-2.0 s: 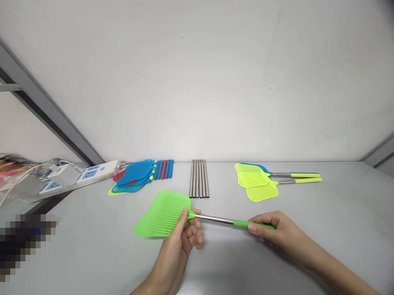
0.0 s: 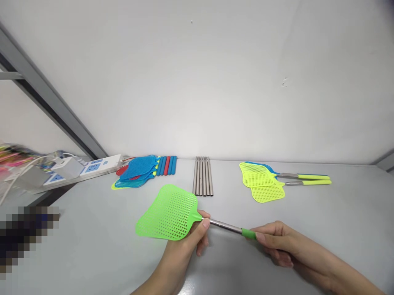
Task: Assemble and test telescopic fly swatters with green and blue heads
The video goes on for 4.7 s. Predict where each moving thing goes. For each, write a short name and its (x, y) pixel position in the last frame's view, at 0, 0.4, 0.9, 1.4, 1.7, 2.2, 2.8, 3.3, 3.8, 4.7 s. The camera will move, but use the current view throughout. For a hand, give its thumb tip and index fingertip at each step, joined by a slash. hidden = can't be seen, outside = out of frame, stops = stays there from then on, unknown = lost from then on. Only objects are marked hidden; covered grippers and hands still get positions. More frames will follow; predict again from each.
left hand: (208, 218)/(211, 218) (207, 219)/(210, 216) (207, 219)/(209, 214) (206, 220)/(210, 214) (205, 220)/(209, 216) (208, 221)/(209, 218) (196, 209)/(204, 214) (193, 211)/(202, 209) (193, 214)/(200, 211) (193, 213)/(194, 219)
right hand: (255, 236)/(261, 255) (255, 232)/(277, 253) (255, 232)/(276, 252) (255, 232)/(275, 251) (256, 232)/(276, 252) (255, 232)/(274, 250) (255, 239)/(247, 246) (254, 236)/(242, 239) (253, 237)/(240, 237) (252, 237)/(246, 250)

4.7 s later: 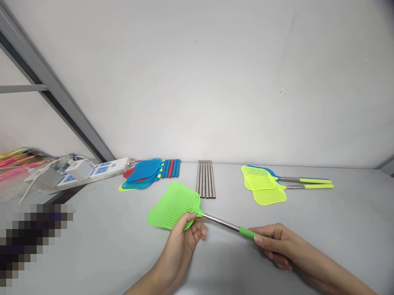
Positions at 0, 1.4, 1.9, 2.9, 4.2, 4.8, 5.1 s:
green telescopic fly swatter: (212, 218) (213, 217) (212, 216) (215, 213) (214, 213) (215, 209) (211, 216)
left hand: (196, 213)/(197, 219) (196, 215)/(194, 217) (192, 220)/(188, 217) (185, 213)/(181, 207) (187, 209)/(188, 215) (187, 209)/(189, 209) (186, 210)/(186, 215)
right hand: (253, 237)/(247, 251) (252, 240)/(239, 236) (252, 242)/(238, 236) (254, 236)/(241, 230) (251, 241)/(263, 270) (252, 239)/(240, 235) (250, 248)/(236, 237)

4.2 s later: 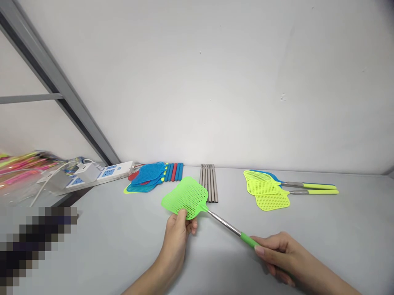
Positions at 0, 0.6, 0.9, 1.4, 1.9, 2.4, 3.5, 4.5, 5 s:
green telescopic fly swatter: (217, 217) (218, 213) (214, 220) (213, 217) (216, 213) (221, 216) (228, 233) (227, 230) (230, 237)
left hand: (190, 213)/(191, 219) (190, 213)/(192, 213) (189, 214)/(189, 218) (188, 217)/(187, 215) (194, 213)/(199, 215) (205, 232)/(209, 200) (207, 218)/(207, 217) (201, 211)/(205, 212) (206, 218)/(205, 222)
right hand: (254, 247)/(266, 277) (255, 244)/(243, 241) (253, 254)/(239, 242) (252, 249)/(239, 243) (257, 239)/(256, 262) (266, 229)/(289, 257) (268, 240)/(283, 264) (266, 237)/(272, 250) (265, 240)/(275, 260)

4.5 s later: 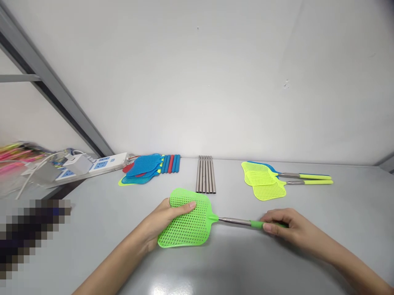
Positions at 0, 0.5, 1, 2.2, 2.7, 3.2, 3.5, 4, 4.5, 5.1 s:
green telescopic fly swatter: (223, 220) (227, 226) (230, 228) (234, 231) stops
left hand: (198, 202)/(202, 203) (203, 209)/(202, 213) (206, 213)/(205, 216) (199, 208)/(212, 213) (194, 201)/(212, 206) (198, 204)/(207, 210) (200, 204)/(205, 209) (199, 205)/(208, 207) (197, 204)/(210, 199) (198, 215)/(210, 198)
right hand: (262, 225)/(266, 237) (261, 228)/(269, 246) (263, 230)/(270, 251) (266, 227)/(274, 254) stops

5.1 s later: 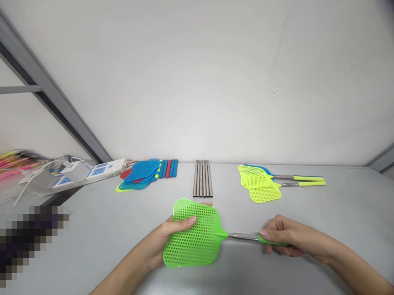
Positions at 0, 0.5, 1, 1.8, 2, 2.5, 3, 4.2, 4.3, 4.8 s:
green telescopic fly swatter: (232, 235) (232, 236) (233, 234) (232, 232) (233, 232) (233, 232) (233, 233) (234, 227) stops
left hand: (195, 219)/(207, 202) (197, 218)/(209, 205) (196, 216)/(209, 217) (197, 213)/(210, 215) (197, 214)/(210, 215) (196, 214)/(210, 215) (196, 213)/(210, 215) (196, 212)/(209, 211) stops
right hand: (262, 232)/(272, 257) (262, 231)/(272, 256) (263, 228)/(272, 253) (263, 229)/(271, 252) (263, 229)/(272, 252) (263, 228)/(270, 251) (263, 229)/(271, 250) (264, 225)/(271, 246) stops

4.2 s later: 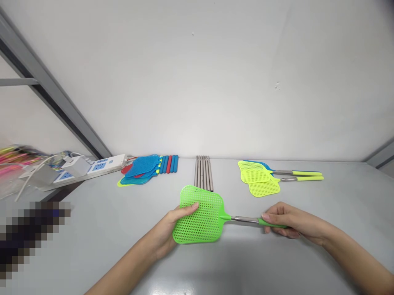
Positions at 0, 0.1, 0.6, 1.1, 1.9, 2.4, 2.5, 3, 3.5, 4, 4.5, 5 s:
green telescopic fly swatter: (235, 218) (235, 218) (235, 217) (236, 211) (236, 212) (236, 212) (236, 213) (235, 215) (232, 225) (236, 234) (237, 236) (235, 230)
left hand: (198, 204)/(211, 204) (198, 204)/(211, 204) (197, 203)/(210, 202) (197, 201)/(210, 205) (197, 203)/(215, 215) (198, 203)/(214, 211) (198, 204)/(214, 211) (187, 195)/(214, 201) (193, 201)/(218, 209) (208, 217)/(212, 220) (208, 219)/(213, 223) (199, 208)/(214, 207)
right hand: (263, 216)/(270, 236) (263, 216)/(270, 235) (263, 215)/(269, 234) (264, 211)/(269, 232) (263, 211)/(269, 231) (263, 212)/(269, 233) (263, 212)/(269, 233) (263, 218)/(269, 239) (260, 223)/(269, 245) (263, 233)/(280, 256) (263, 234)/(282, 258) (269, 242)/(263, 242)

